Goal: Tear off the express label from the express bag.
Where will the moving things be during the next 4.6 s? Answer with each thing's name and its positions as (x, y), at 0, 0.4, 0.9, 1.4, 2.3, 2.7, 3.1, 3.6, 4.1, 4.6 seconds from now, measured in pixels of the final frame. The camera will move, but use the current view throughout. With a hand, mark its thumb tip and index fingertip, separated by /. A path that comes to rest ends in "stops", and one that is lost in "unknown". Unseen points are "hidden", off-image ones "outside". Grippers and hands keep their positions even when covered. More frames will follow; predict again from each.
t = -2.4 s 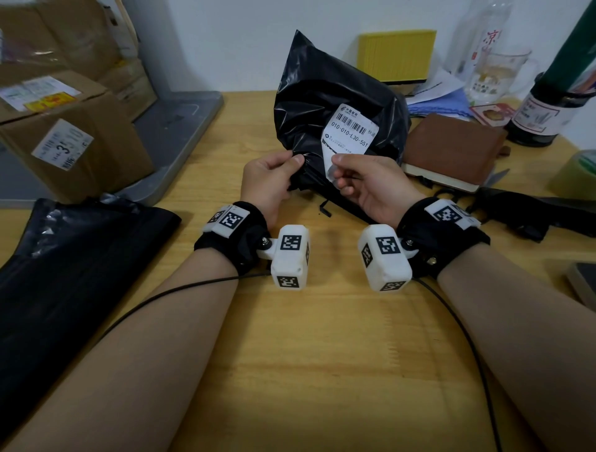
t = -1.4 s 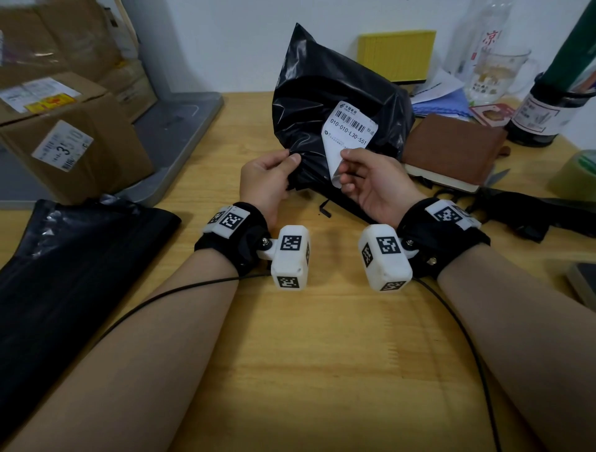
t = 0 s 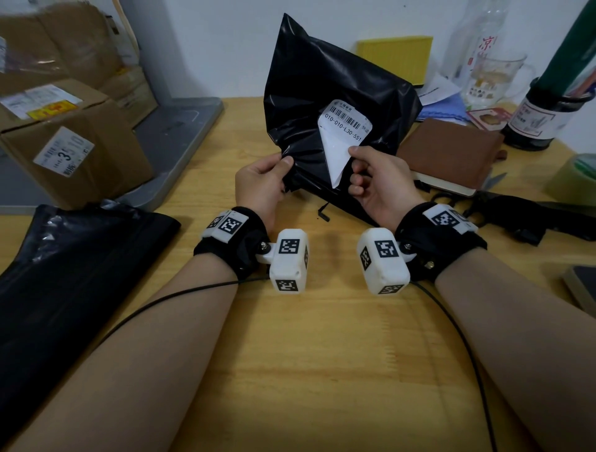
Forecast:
torn black express bag: (333, 104) (333, 101) (327, 101) (325, 100) (321, 103) (317, 105) (317, 108) (313, 111) stops
left hand: (288, 161)/(284, 157) (287, 156)/(283, 152) (282, 154)/(279, 153) (281, 157)/(279, 151) (280, 156)/(276, 150) (276, 157)/(273, 149) (275, 155)/(272, 149) (270, 154)/(266, 150) (267, 151)/(261, 146) (266, 151)/(259, 145)
right hand: (348, 154)/(352, 157) (350, 152)/(354, 154) (353, 149)/(359, 154) (355, 148)/(360, 153) (362, 146)/(365, 149) (364, 145)/(372, 152) (368, 145)/(378, 156) (370, 145)/(383, 158) (374, 145)/(385, 156) (383, 142)/(384, 149)

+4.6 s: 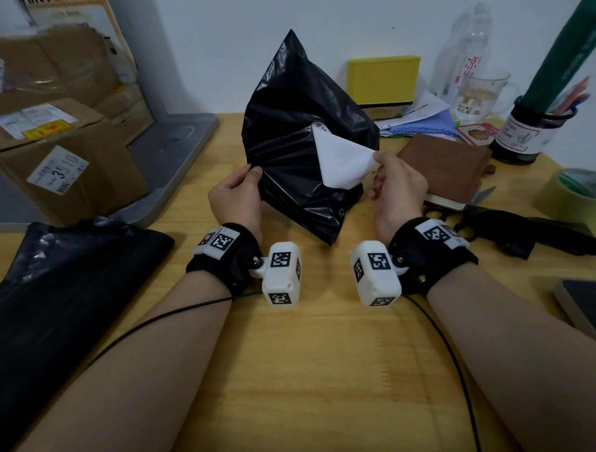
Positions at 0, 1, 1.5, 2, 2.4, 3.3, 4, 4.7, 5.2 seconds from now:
torn black express bag: (304, 130) (301, 134) (300, 135) (299, 134) (298, 134) (296, 136) (290, 136) (302, 168) (295, 199)
white express label: (342, 158) (347, 155) (348, 155) (349, 154) (352, 152) (367, 152) (379, 150) (400, 156) (385, 234)
left hand: (260, 168)/(253, 162) (261, 169)/(257, 164) (258, 169)/(253, 164) (258, 169)/(253, 163) (258, 170)/(254, 165) (257, 170)/(251, 165) (253, 170)/(247, 165) (257, 179)/(257, 181) (342, 205)/(348, 245)
right hand: (374, 159)/(376, 166) (380, 158)/(378, 156) (380, 158)/(379, 156) (384, 158)/(380, 155) (391, 155)/(388, 152) (407, 153)/(406, 148) (421, 155)/(419, 149) (440, 149)/(438, 145) (408, 178)/(408, 188)

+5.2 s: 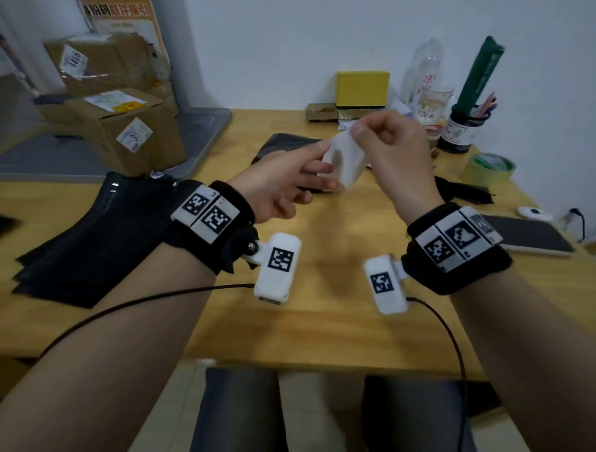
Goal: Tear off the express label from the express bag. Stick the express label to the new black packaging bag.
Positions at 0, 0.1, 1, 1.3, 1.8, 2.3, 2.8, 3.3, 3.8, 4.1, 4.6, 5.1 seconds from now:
white express label: (346, 158) (347, 180) (323, 269) (327, 296) (325, 308) (325, 312) stops
stack of black packaging bags: (102, 238) (102, 238) (102, 238) (102, 238) (102, 238) (102, 238) (102, 238) (106, 237) (108, 237) (114, 238) (234, 239) (236, 243)
left hand: (324, 141)/(328, 172) (322, 144)/(332, 182) (301, 271)/(304, 285) (313, 300)/(297, 325) (321, 318)/(293, 332) (315, 314)/(310, 295) (284, 218)/(279, 223) (219, 222)/(202, 221) (235, 212)/(200, 205) (229, 209)/(199, 207) (281, 193)/(280, 202) (247, 220)/(232, 206)
right hand: (355, 128)/(354, 130) (340, 151)/(336, 154) (340, 282)/(352, 299) (345, 299)/(362, 309) (338, 311)/(357, 310) (331, 320)/(338, 288) (327, 237)/(338, 243) (295, 202)/(307, 214) (298, 197)/(307, 207) (296, 195)/(304, 206) (297, 198)/(303, 212) (291, 200)/(284, 202)

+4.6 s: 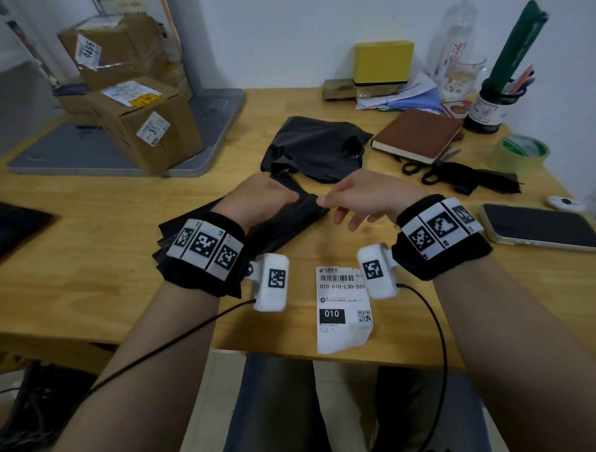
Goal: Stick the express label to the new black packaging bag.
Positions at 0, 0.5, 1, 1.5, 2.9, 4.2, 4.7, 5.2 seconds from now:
left hand: (299, 191)/(298, 200) (266, 216)/(250, 200) (251, 209)/(237, 202) (241, 206)/(232, 208) (263, 202)/(261, 197) (261, 193)/(259, 189) stops
right hand: (315, 196)/(321, 208) (309, 197)/(302, 198) (299, 210)/(293, 213) (292, 210)/(290, 212) (294, 200)/(295, 211) (292, 190)/(303, 204) (281, 186)/(288, 199) (276, 188)/(286, 202)

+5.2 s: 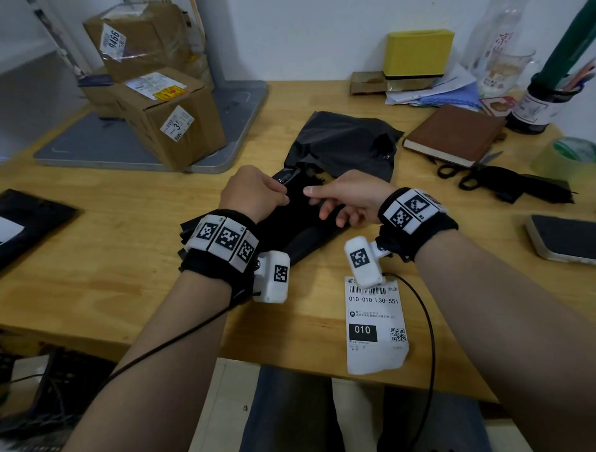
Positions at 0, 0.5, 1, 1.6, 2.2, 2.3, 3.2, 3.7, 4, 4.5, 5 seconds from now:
stack of black packaging bags: (274, 234) (273, 234) (275, 234) (267, 238) (258, 234) (263, 234) (298, 220) (210, 184) (208, 219) stops
new black packaging bag: hidden hidden (294, 212) (294, 217) (310, 213) (327, 196) (386, 146) (360, 154) (355, 161) (404, 130) (395, 121)
left hand: (288, 197)/(288, 192) (286, 197)/(286, 193) (301, 181)/(301, 172) (295, 169)/(303, 161) (290, 159)/(292, 152) (293, 170)/(298, 168) (326, 218)/(329, 222) (251, 183)/(222, 186) (301, 90)/(306, 118) (357, 81)/(363, 91) (358, 43)/(366, 71)
right hand: (304, 190)/(313, 205) (313, 202)/(313, 204) (320, 191)/(321, 196) (305, 182)/(310, 199) (334, 167)/(327, 172) (349, 150)/(341, 155) (468, 80)/(446, 77) (421, 87)/(403, 87) (407, 92)/(401, 93) (431, 61)/(415, 83) (360, 125)/(377, 82)

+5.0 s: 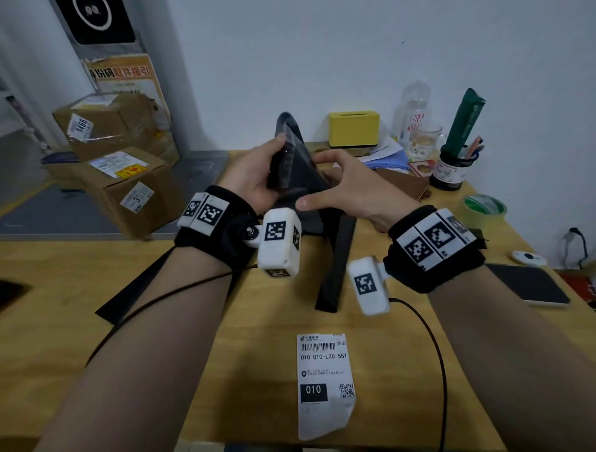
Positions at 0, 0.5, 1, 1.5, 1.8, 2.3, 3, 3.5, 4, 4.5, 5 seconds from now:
new black packaging bag: (317, 200) (287, 143) (274, 177) (297, 209) (314, 220) (313, 233) (313, 233) (313, 233) (313, 233) (313, 233) (298, 229)
brown leather notebook: (406, 183) (406, 183) (406, 183) (406, 183) (406, 183) (406, 183) (395, 174) (393, 150) (333, 167) (326, 201) (346, 209)
left hand: (287, 138)/(300, 155) (234, 91)/(256, 91) (233, 186)/(249, 176) (291, 242)/(287, 243) (292, 202)/(288, 202) (362, 175)/(362, 178) (351, 189)/(346, 197) (328, 180)/(330, 184) (296, 166)/(309, 187) (306, 221)/(307, 242) (322, 269)/(320, 259)
right hand: (291, 202)/(307, 165) (344, 171)/(336, 171) (331, 168)/(320, 159) (325, 233)/(310, 228) (343, 247)/(334, 247) (396, 195)/(402, 195) (390, 188)/(395, 193) (402, 172)/(399, 172) (370, 175)/(362, 175) (355, 214)/(341, 213) (372, 228)/(355, 227)

